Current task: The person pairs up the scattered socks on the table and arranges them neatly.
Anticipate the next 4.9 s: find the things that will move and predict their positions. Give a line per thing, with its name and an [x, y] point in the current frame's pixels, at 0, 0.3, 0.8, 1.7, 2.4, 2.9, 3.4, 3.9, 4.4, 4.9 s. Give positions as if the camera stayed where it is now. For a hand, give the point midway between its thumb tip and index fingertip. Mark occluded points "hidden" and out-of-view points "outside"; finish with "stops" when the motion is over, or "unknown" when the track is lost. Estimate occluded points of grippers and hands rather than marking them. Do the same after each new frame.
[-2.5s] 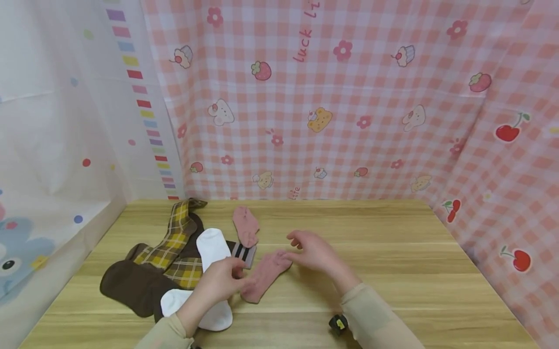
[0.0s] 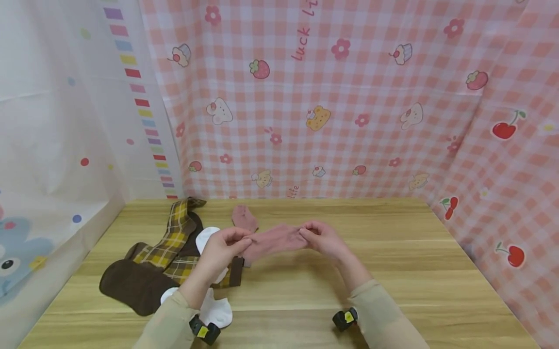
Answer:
pink ankle sock: [275, 240] [282, 237] [289, 232] [293, 236] [294, 240] [293, 241] [292, 243] [279, 244] stops
left hand: [252, 236] [256, 232] [263, 225] [270, 227] [268, 230] [267, 233] [263, 233] [258, 229] stops
right hand: [297, 229] [303, 228] [312, 225] [313, 230] [310, 234] [310, 235] [310, 236] [313, 236] [309, 229] [296, 230]

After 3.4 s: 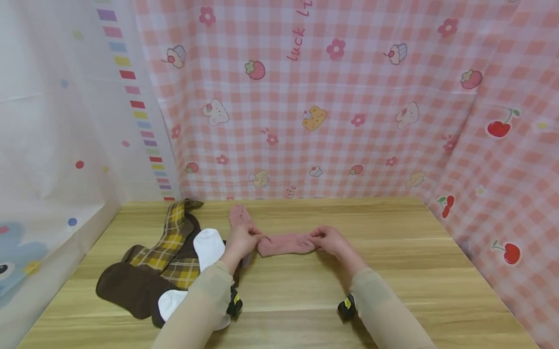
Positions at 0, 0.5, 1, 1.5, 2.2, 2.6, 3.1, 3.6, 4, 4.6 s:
pink ankle sock: [286, 244] [272, 246] stops
left hand: [260, 234] [255, 230] [255, 228] [256, 227] [248, 219] [241, 215] [231, 214] stops
right hand: [308, 236] [310, 236] [307, 229] [293, 230] [275, 231] [268, 229] [259, 229] [252, 234] [249, 236] [241, 244]

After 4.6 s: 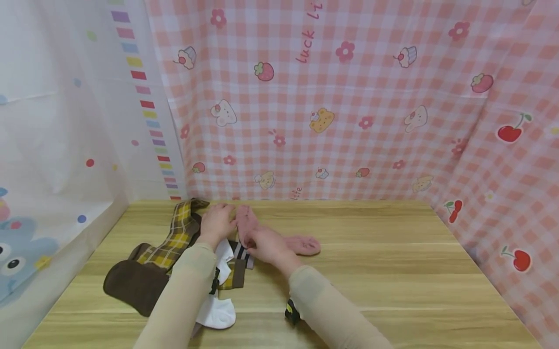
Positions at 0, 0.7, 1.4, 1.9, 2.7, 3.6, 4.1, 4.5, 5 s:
pink ankle sock: [247, 224] [248, 223] [246, 223] [243, 226] [252, 240] [256, 245] stops
left hand: [237, 210] [239, 214] [239, 213] [234, 209] [239, 213] [241, 216] [244, 219] [247, 222] [244, 228]
right hand: [247, 244] [248, 243] [247, 237] [246, 229] [266, 243] [270, 238] [270, 244] stops

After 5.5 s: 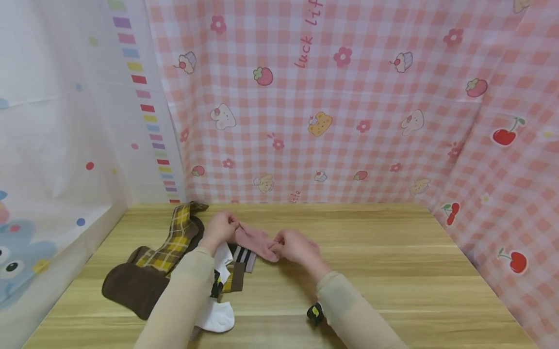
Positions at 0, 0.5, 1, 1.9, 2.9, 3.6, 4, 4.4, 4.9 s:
pink ankle sock: [258, 242] [262, 229] [273, 227] [288, 234] [289, 246] stops
left hand: [237, 222] [240, 214] [249, 215] [264, 224] [265, 237] [274, 236] [282, 251] [280, 258] [281, 262]
right hand: [272, 244] [283, 228] [295, 225] [308, 228] [308, 236] [304, 237] [298, 249] [299, 254] [299, 258]

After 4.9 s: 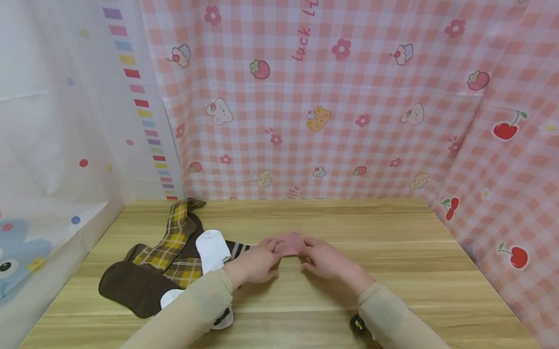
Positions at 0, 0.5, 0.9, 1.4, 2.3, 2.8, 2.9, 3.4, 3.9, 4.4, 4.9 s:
pink ankle sock: [289, 243] [288, 233] [286, 226] [285, 219] stops
left hand: [279, 259] [280, 249] [278, 237] [278, 229] [286, 224] [271, 221] [269, 221] [259, 223] [233, 222] [219, 217] [220, 218]
right hand: [298, 255] [296, 248] [294, 238] [293, 230] [291, 223] [286, 221] [286, 221] [276, 227] [266, 230] [252, 238] [240, 249]

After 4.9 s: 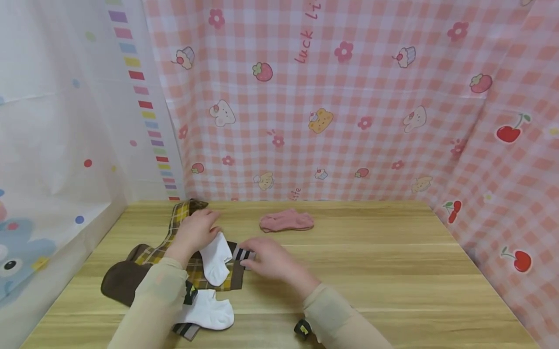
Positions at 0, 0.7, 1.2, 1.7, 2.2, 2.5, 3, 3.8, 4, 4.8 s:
white ankle sock: [216, 259] [216, 259] [216, 259] [215, 259] [214, 259] [215, 259] [220, 250] [248, 230] [254, 227] [281, 222]
left hand: [222, 219] [220, 225] [221, 229] [221, 231] [218, 233] [216, 232] [213, 222] [227, 211] [231, 211] [256, 212]
right hand: [242, 250] [230, 263] [228, 265] [229, 269] [229, 270] [229, 270] [238, 257] [270, 231] [276, 227] [302, 216]

